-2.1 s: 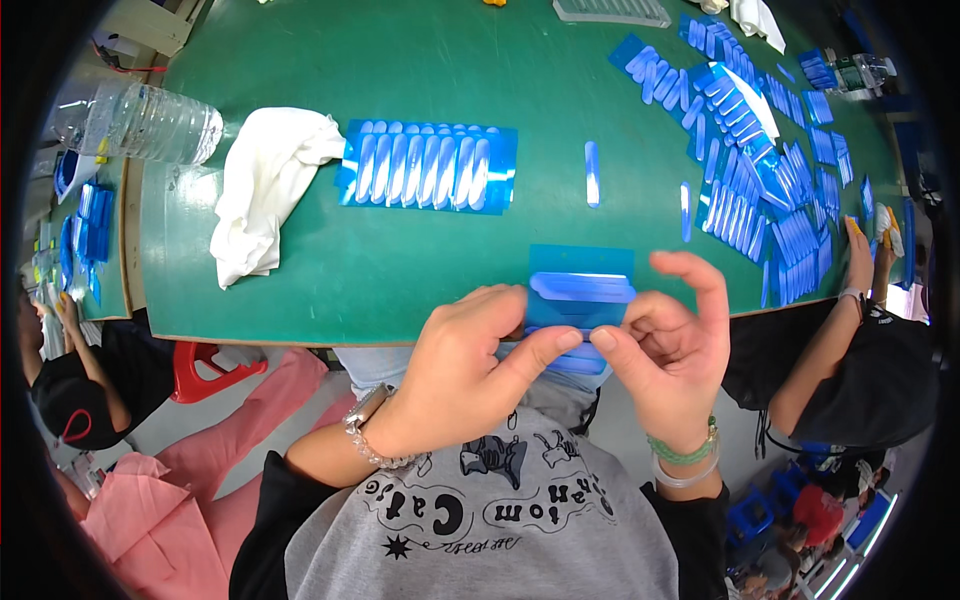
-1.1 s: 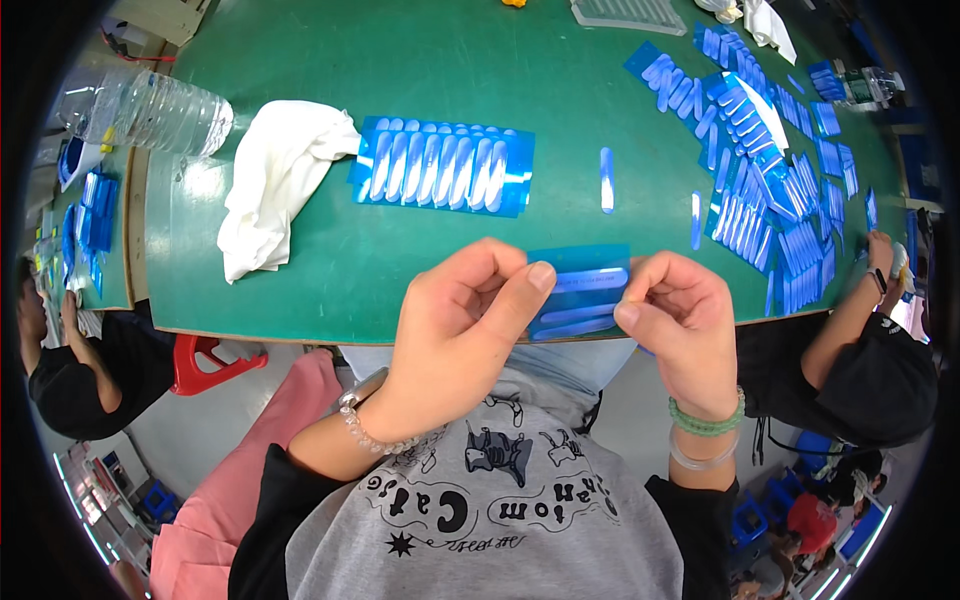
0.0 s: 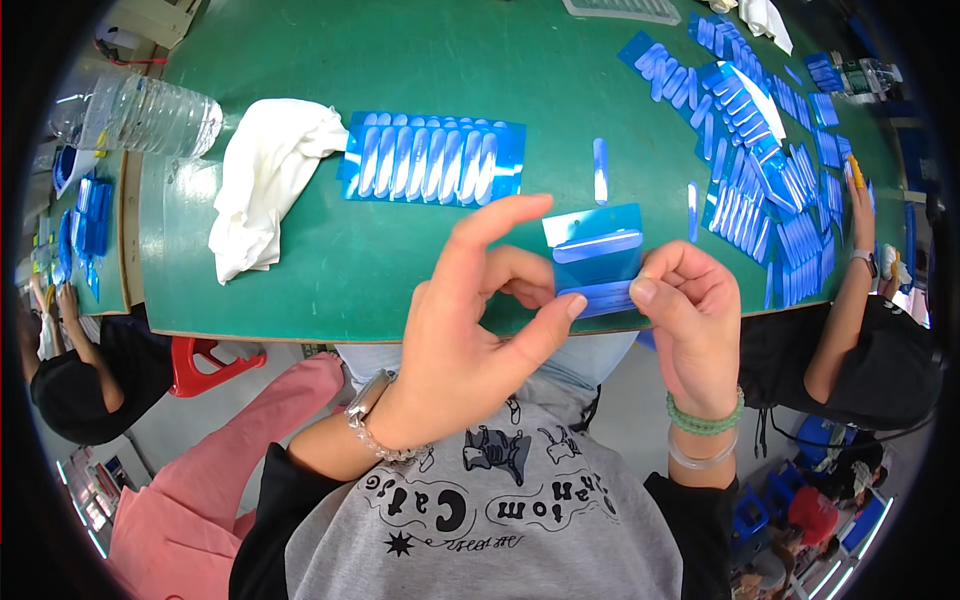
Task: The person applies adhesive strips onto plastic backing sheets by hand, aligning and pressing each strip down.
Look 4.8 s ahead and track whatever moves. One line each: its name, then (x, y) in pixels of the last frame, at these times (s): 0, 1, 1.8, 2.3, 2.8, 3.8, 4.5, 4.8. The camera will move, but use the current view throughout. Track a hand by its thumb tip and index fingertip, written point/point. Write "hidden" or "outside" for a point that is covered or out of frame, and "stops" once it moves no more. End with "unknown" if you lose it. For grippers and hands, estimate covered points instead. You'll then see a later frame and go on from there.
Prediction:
blue backing sheet with strips: (595, 264) (551, 284) (506, 245) (576, 252) (583, 261) (588, 265) (549, 300) (567, 289)
blue adhesive strip: (600, 169) (600, 169) (626, 167) (611, 261) (587, 270) (589, 271) hidden hidden
left hand: (567, 313)/(535, 197) (552, 309)/(482, 206) (509, 279)/(450, 161) (569, 286)/(493, 153) (568, 287)/(513, 176) (583, 289)/(556, 193) (575, 306)/(560, 277) (543, 299)/(533, 291)
right hand: (634, 285)/(647, 283) (612, 274)/(641, 193) (631, 195)/(623, 153) (611, 295)/(698, 163) (596, 300)/(710, 148) (602, 288)/(654, 175) (597, 307)/(607, 286) (591, 321)/(615, 216)

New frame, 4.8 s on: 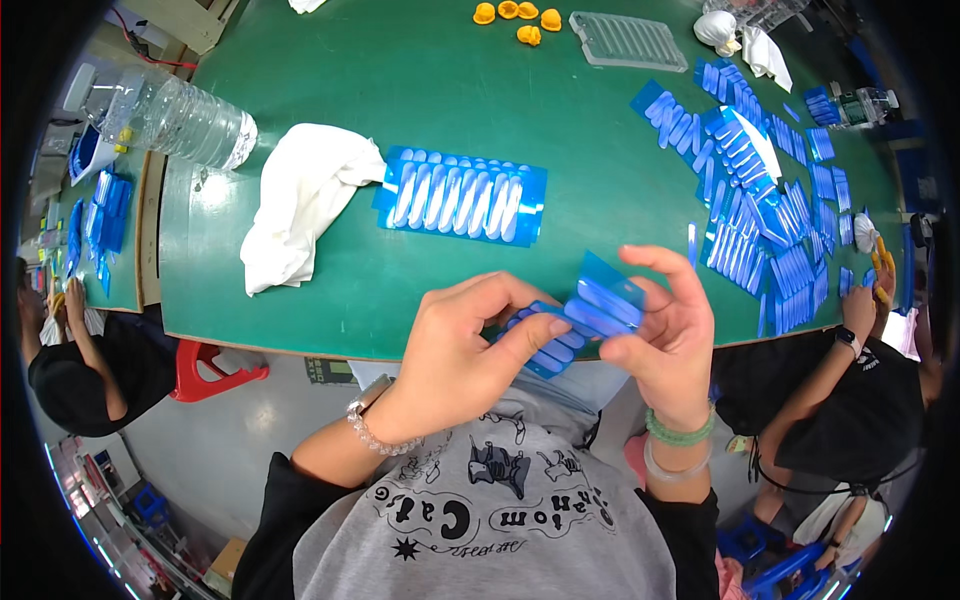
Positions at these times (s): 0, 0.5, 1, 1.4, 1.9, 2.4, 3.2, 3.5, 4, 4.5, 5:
blue backing sheet with strips: (578, 318) (591, 294) (523, 269) (464, 198) stops
blue backing sheet with strips: hidden hidden hidden (709, 194) (709, 194) (696, 214) (597, 270) (597, 305) (591, 338) (580, 353) (579, 355)
blue adhesive strip: (691, 244) (691, 244) (691, 244) (693, 263) (694, 282) (691, 281) (685, 292) stops
left hand: (557, 326)/(548, 320) (565, 335)/(557, 300) (460, 284)/(447, 189) (387, 196)/(388, 139) (674, 250)/(695, 206) (651, 285)/(664, 219) (547, 391)/(561, 336) (540, 388)/(561, 373) (543, 421)/(555, 416) (553, 407)/(544, 400) (561, 399)/(548, 407)
right hand: (599, 345)/(622, 256) (600, 324)/(682, 215) (568, 287)/(599, 225) (630, 231)/(650, 202) (678, 323)/(698, 295) (693, 312)/(709, 290) (617, 353)/(631, 320) (613, 374)/(630, 348) (603, 381)/(604, 378) (594, 388)/(599, 385) (595, 390)/(601, 384)

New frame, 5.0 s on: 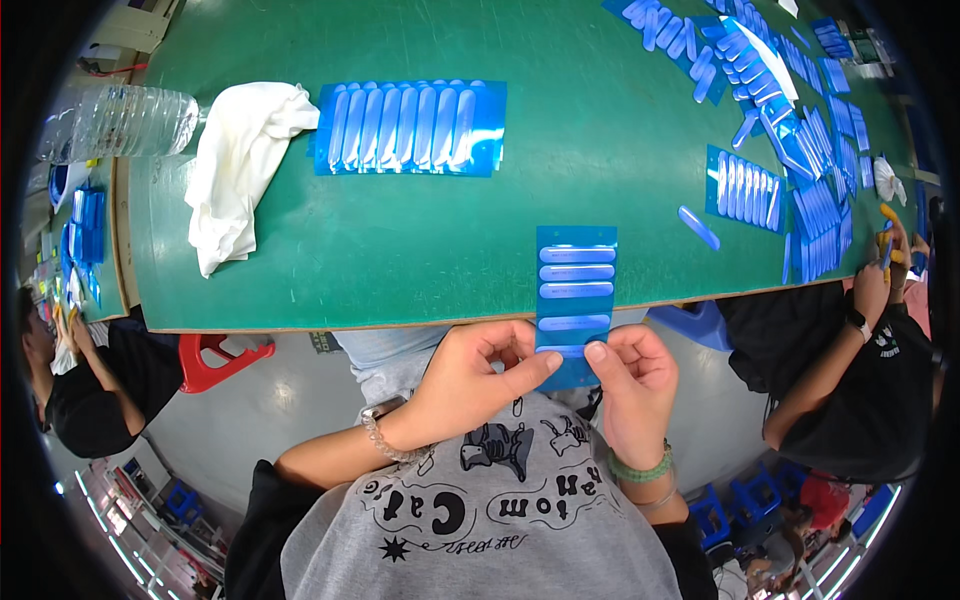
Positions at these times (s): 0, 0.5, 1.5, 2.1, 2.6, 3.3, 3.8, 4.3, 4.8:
blue backing sheet with strips: (574, 306) (572, 308) (555, 323) (548, 333) (555, 336) (566, 342) (575, 342) stops
blue adhesive strip: (699, 228) (699, 228) (699, 228) (699, 228) (671, 279) (596, 353) (578, 339) stops
right hand: (594, 349)/(601, 340) (592, 347)/(602, 340) (568, 352)/(571, 357) (621, 348)/(630, 334) (679, 297)/(691, 277) (621, 365)/(635, 346) (601, 357)/(611, 355) (599, 350)/(609, 348) (599, 350)/(611, 345)

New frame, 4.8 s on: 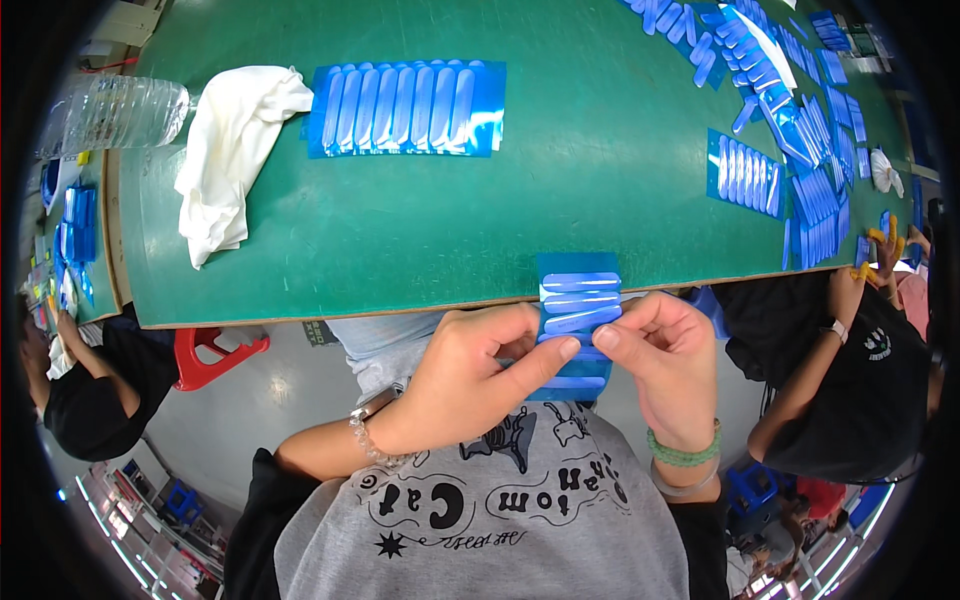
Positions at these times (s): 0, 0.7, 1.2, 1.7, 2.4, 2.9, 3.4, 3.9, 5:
blue backing sheet with strips: (578, 325) (585, 302) (599, 291) (596, 288) (611, 272) (587, 241) (555, 188) (540, 198) (598, 181)
blue adhesive strip: hidden hidden hidden hidden hidden hidden (665, 133) (657, 142) (627, 237)
left hand: (557, 352)/(562, 335) (572, 329)/(556, 340) (579, 326)/(558, 340) (581, 320)/(552, 344) (586, 295)/(577, 283) (562, 242)/(527, 264) (543, 220)/(539, 185) (528, 215)/(529, 168) (590, 283)/(570, 148)
right hand: (602, 334)/(613, 330) (597, 328)/(634, 255) (654, 292)/(665, 224) (635, 309)/(664, 223) (623, 297)/(658, 210) (730, 152)/(735, 117) (684, 155)/(689, 130) (670, 156)/(676, 142) (672, 241)/(675, 233)

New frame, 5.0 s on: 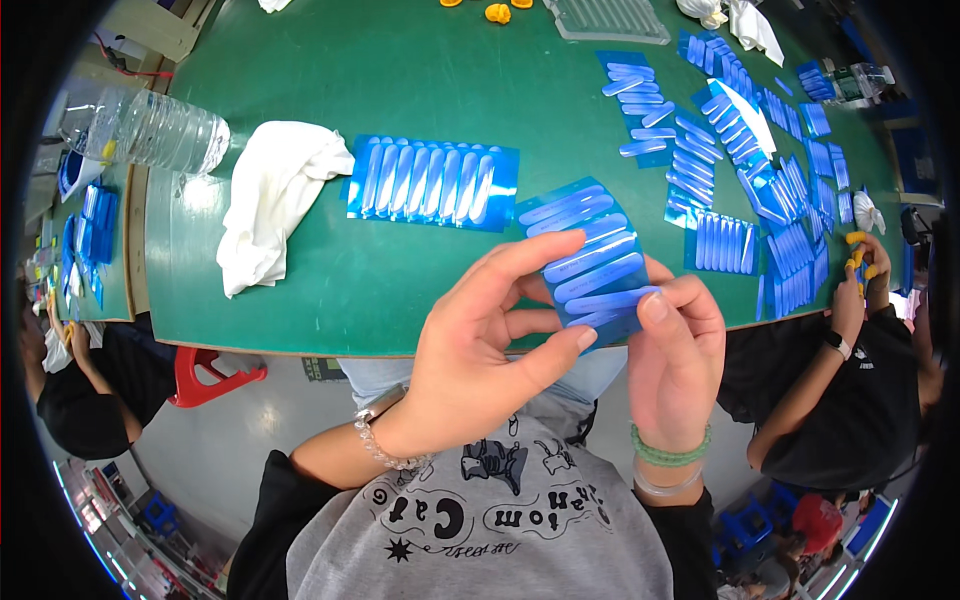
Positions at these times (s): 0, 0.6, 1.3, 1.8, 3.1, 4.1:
blue backing sheet with strips: (588, 258) (588, 264) (582, 278) (563, 279) (535, 264) (590, 282)
blue adhesive strip: (609, 301) (605, 304) (586, 304) hidden hidden hidden
blue adhesive strip: hidden hidden hidden hidden (699, 261) (589, 332)
left hand: (579, 338)/(567, 232) (573, 324)/(568, 237) (583, 324)/(543, 225) (553, 318)/(501, 205) (522, 300)/(490, 217) (562, 361)/(576, 269)
right hand: (645, 305)/(648, 298) (635, 311)/(639, 297) (596, 325)/(639, 234) (588, 323)/(618, 228) (705, 281)/(700, 269) (622, 341)/(653, 205)

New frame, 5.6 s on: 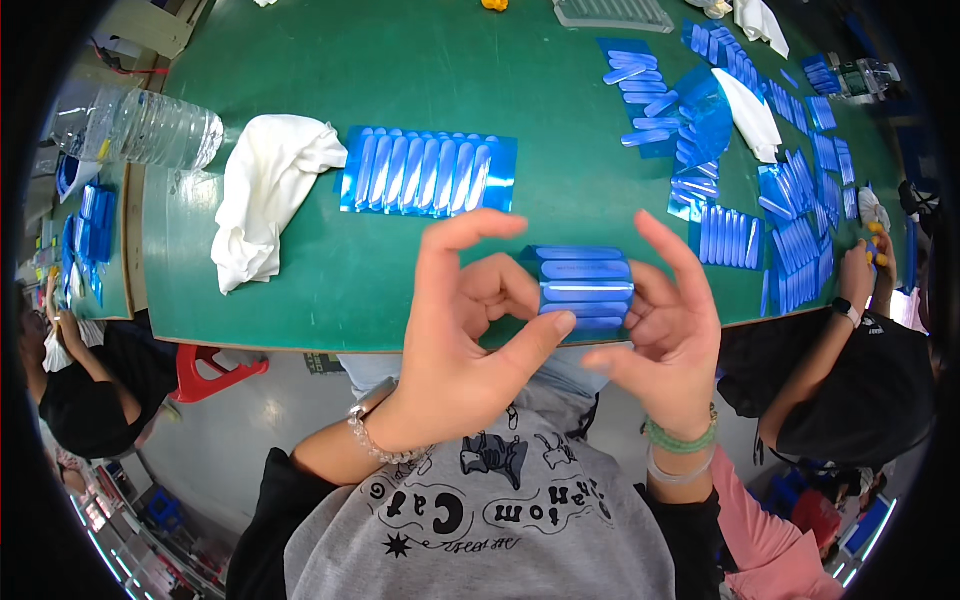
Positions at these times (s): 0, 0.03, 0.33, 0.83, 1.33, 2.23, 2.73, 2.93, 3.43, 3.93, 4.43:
blue backing sheet with strips: (582, 289) (581, 291) (573, 300) (559, 283) (541, 327) (424, 176) stops
blue backing sheet with strips: (701, 115) (701, 115) (701, 115) (701, 115) (701, 115) (701, 115) (726, 183) (654, 213) (570, 247) (578, 245) (582, 250)
left hand: (564, 331)/(511, 210) (561, 333)/(512, 214) (557, 328)/(498, 223) (551, 328)/(482, 226) (535, 326)/(514, 263) (361, 205)/(325, 174) (459, 237)/(442, 159) (598, 294)/(574, 168) (546, 244)/(542, 230) (551, 240)/(550, 227) (553, 244)/(553, 227)
right hand: (589, 330)/(629, 226) (590, 325)/(634, 219) (578, 330)/(631, 220) (572, 316)/(613, 221) (562, 311)/(609, 204) (506, 184)/(514, 107) (744, 197)/(748, 175) (683, 222)/(679, 188) (610, 239)/(597, 222) (624, 223)/(607, 219) (624, 231)/(614, 213)

